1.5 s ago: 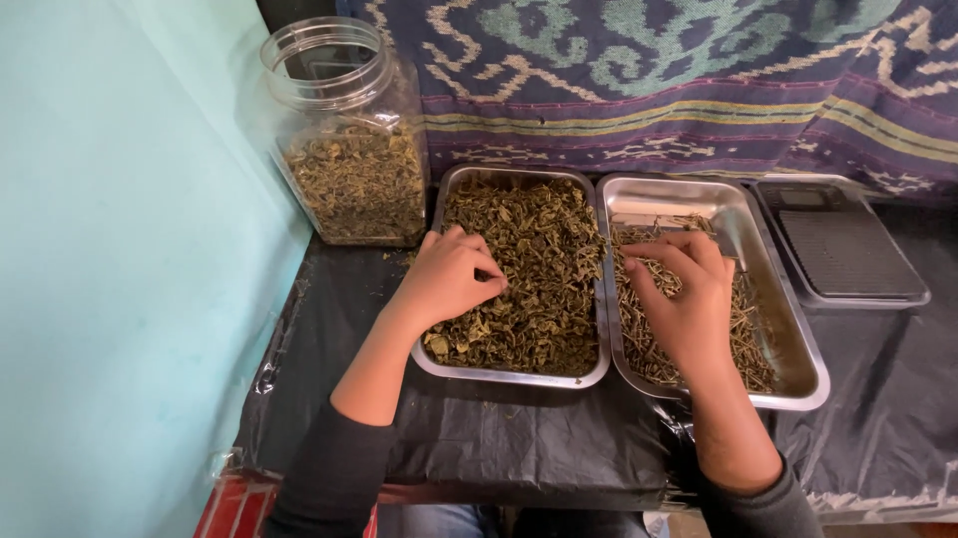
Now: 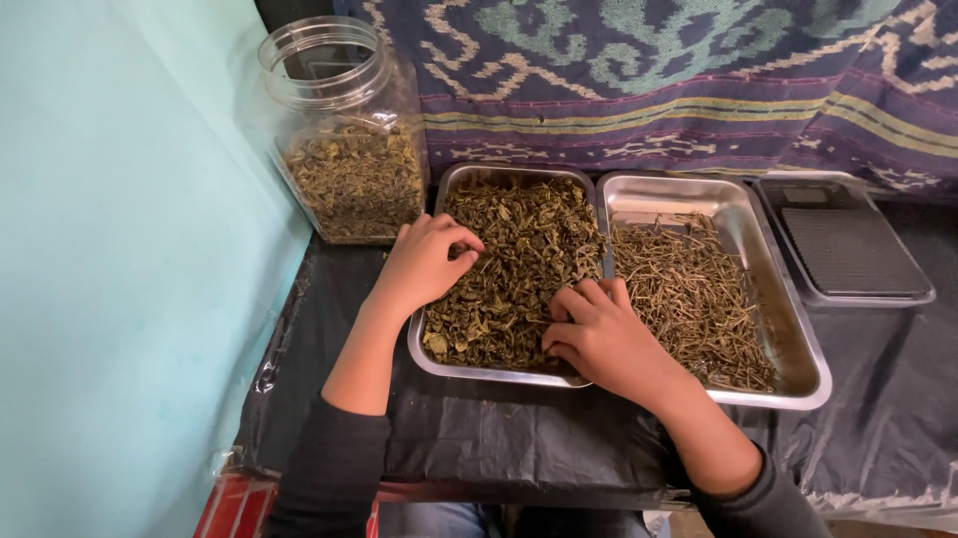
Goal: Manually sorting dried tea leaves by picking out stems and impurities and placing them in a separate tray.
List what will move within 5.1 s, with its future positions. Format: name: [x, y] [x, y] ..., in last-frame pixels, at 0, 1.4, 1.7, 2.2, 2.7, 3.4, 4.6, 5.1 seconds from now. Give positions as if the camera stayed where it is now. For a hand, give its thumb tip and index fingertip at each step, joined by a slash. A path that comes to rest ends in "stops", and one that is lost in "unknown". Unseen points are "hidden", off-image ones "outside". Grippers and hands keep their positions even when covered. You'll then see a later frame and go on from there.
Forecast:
thin brown tea stem: hidden [564, 298] [663, 251] hidden hidden hidden hidden hidden
left hand: [472, 253]/[475, 255] [565, 306]/[563, 271] [452, 211]/[460, 195] [487, 235]/[495, 228] [567, 243]/[567, 205] [549, 275]/[543, 251] [543, 227]/[567, 202] [535, 241]/[560, 206]
right hand: [554, 353]/[560, 341] [563, 310]/[565, 302] [670, 257]/[674, 259] [683, 278]/[683, 242] [681, 268]/[673, 245] [667, 265]/[668, 241] stops

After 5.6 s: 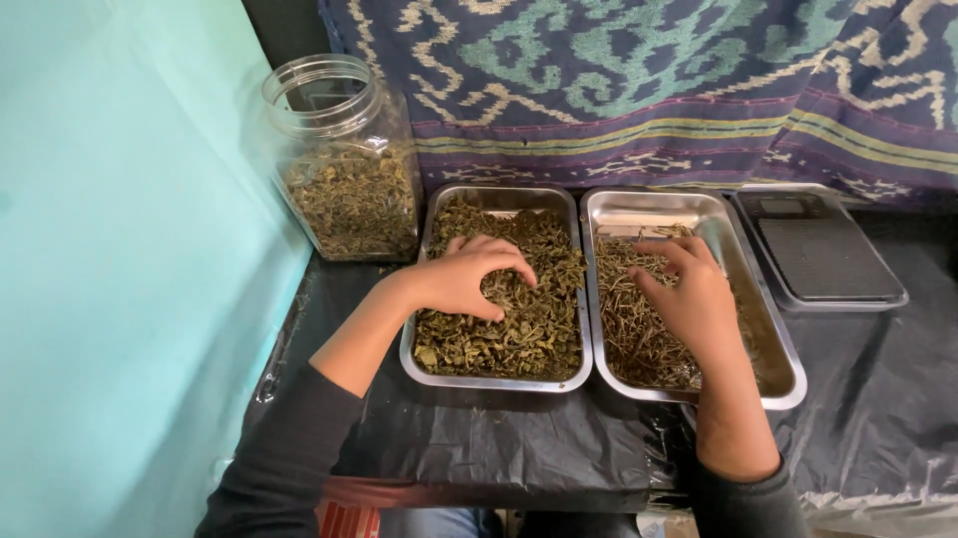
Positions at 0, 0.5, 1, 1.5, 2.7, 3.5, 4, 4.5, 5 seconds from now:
left hand: [499, 316]/[527, 282] [512, 278]/[532, 271] [524, 282]/[536, 270] [529, 279]/[528, 281] [528, 300]/[518, 298] [499, 293]/[494, 281] [500, 271]/[511, 266] [533, 269]/[525, 268] [540, 268]/[533, 276]
right hand: [635, 274]/[635, 251] [638, 271]/[634, 249] [639, 270]/[636, 249] [639, 273]/[635, 252] [622, 274]/[618, 255] [622, 277]/[641, 235] [617, 275]/[630, 245] [608, 280]/[619, 250] [546, 298]/[549, 288]

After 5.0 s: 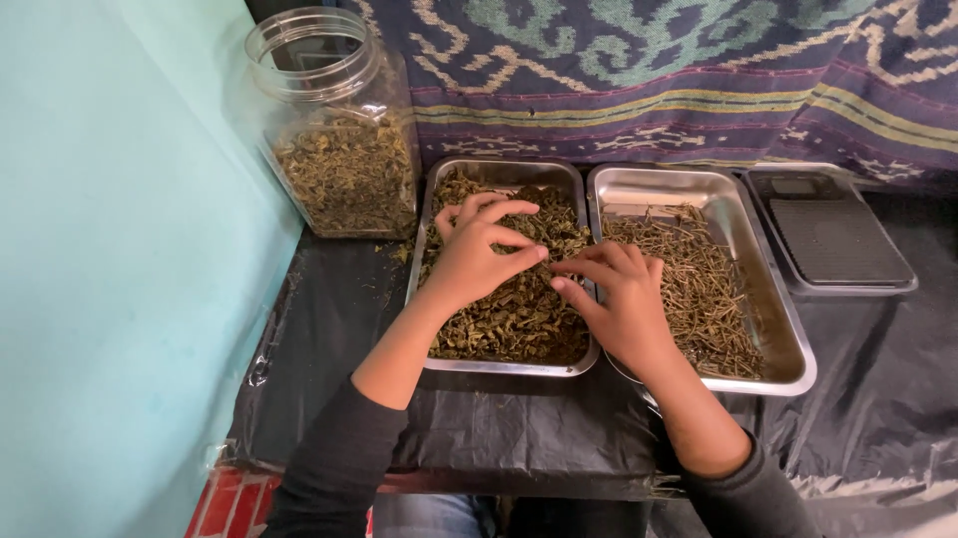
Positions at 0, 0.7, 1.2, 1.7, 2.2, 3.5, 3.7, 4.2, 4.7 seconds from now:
thin brown tea stem: [548, 263] [668, 229] hidden hidden hidden hidden hidden hidden hidden
left hand: [547, 247]/[538, 255] [524, 245]/[534, 242] [552, 273]/[546, 273] [526, 277]/[525, 279] [539, 269]/[537, 271] [547, 261]/[533, 267] [543, 255]/[524, 260] [542, 273]/[536, 265] [524, 273]/[522, 278]
right hand: [553, 279]/[555, 268] [670, 235]/[675, 238] [620, 262]/[632, 228] [606, 262]/[611, 230] [590, 269]/[592, 242] [563, 265]/[564, 263] [569, 264]/[571, 260] [599, 250]/[596, 244] [599, 254]/[607, 265]

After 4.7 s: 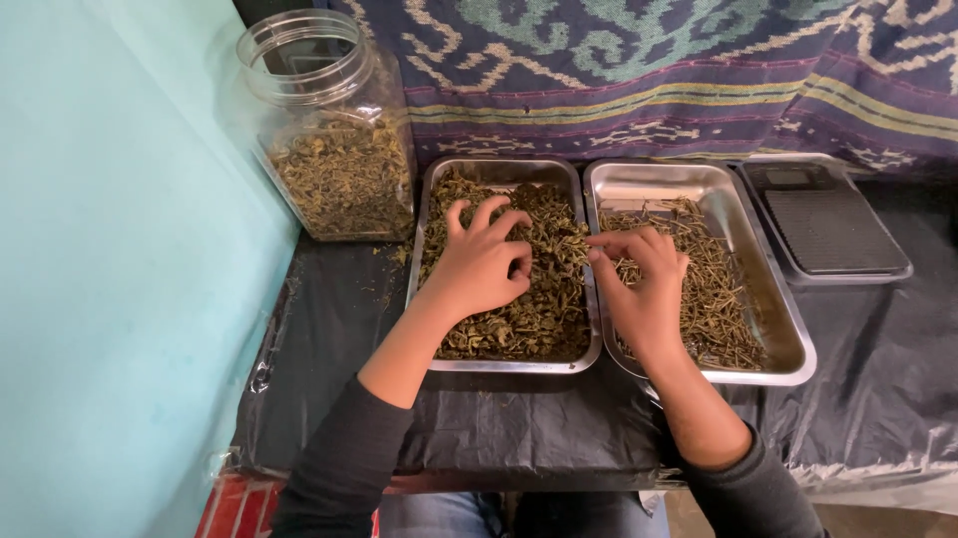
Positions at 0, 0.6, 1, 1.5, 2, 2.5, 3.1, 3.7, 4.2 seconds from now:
small bunch of dried tea leaves: hidden hidden hidden hidden hidden [523, 276] [509, 246] [494, 211] [532, 244]
left hand: [518, 269]/[516, 275] [518, 266]/[514, 265] [523, 339]/[533, 299] [522, 252]/[523, 243] [531, 333]/[546, 307] [519, 265]/[532, 261] [507, 229]/[518, 229] [483, 203]/[491, 193] [522, 233]/[528, 224]
right hand: [592, 249]/[600, 259] [589, 251]/[588, 248] [602, 248]/[599, 245] [606, 247]/[601, 243] [609, 247]/[604, 241] [612, 244]/[604, 237] [608, 245]/[603, 239] [606, 246]/[601, 239] [535, 262]/[547, 250]

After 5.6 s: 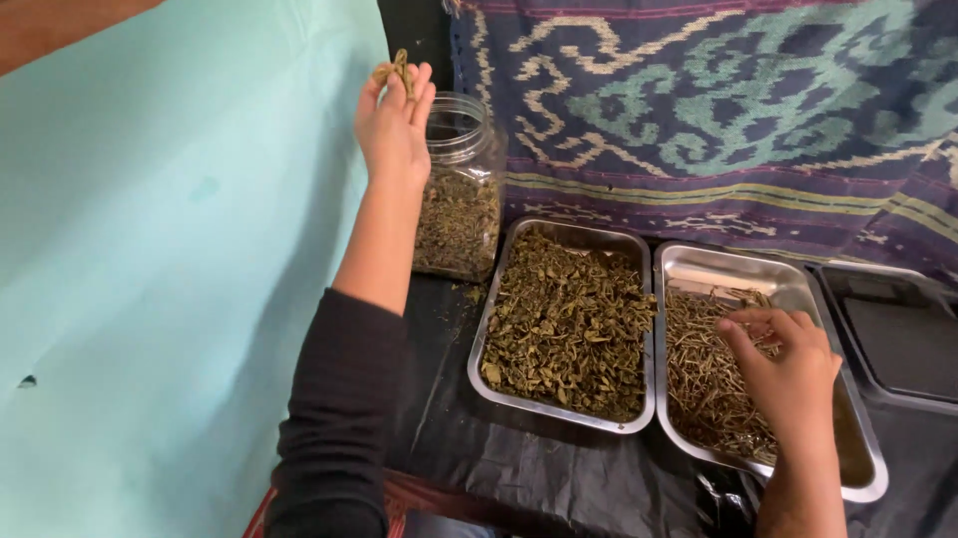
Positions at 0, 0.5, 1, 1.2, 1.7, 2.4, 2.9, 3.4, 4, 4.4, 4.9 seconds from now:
small clump of dried tea leaves: hidden hidden hidden hidden [593, 301] [577, 275] [567, 271] [569, 279] [612, 318] [589, 295] [469, 120]
left hand: [391, 77]/[393, 68] [457, 117]/[487, 103] [591, 364]/[613, 331] [593, 349]/[617, 336] [604, 312]/[610, 304] [589, 282]/[596, 276] [575, 262]/[589, 257] [568, 275]/[586, 272] [610, 318]/[620, 316] [590, 292]/[602, 290] [469, 104]/[477, 96]
right hand: [719, 328]/[732, 326] [739, 325]/[747, 321] [728, 326]/[735, 322] [726, 327]/[732, 322] [722, 325]/[728, 320] [720, 322]/[726, 315] [723, 321]/[729, 315] [670, 322]/[672, 314] [620, 332]/[626, 326] [636, 329]/[636, 323] [632, 344]/[640, 310]

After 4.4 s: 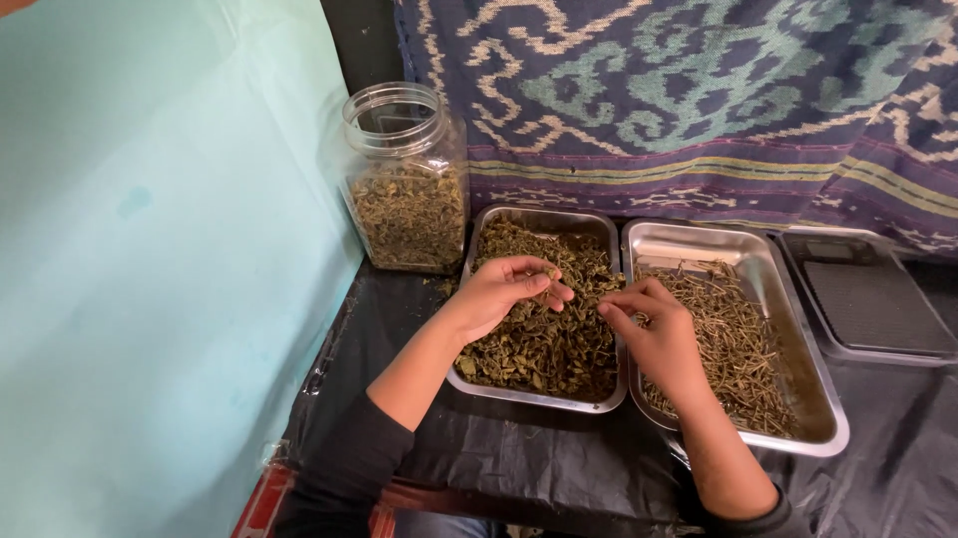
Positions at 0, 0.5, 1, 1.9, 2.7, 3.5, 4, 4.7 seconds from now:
small clump of dried tea leaves: [551, 279] [413, 111] hidden hidden hidden hidden hidden hidden
pinch of dried tea leaves: hidden hidden hidden hidden [562, 301] [381, 130] hidden hidden
left hand: [551, 277]/[563, 274] [410, 95]/[419, 86] [379, 80]/[391, 64] [548, 260]/[558, 256] [563, 301]/[555, 301] [382, 148]/[384, 129] [392, 111]/[402, 103] [565, 346]/[558, 345]
right hand: [602, 308]/[601, 303] [599, 324]/[604, 290] [608, 320]/[612, 287] [648, 293]/[641, 281] [645, 295]/[640, 286] [638, 310]/[636, 297] [638, 309]/[636, 297] [643, 299]/[637, 290]

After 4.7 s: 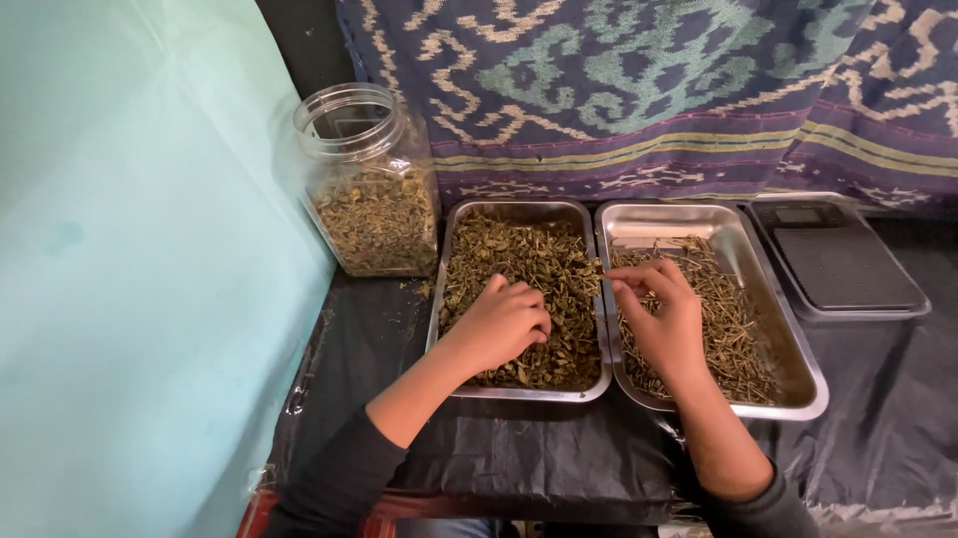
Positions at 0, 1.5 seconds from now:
left hand: [545, 337]/[537, 337] [527, 269]/[526, 258]

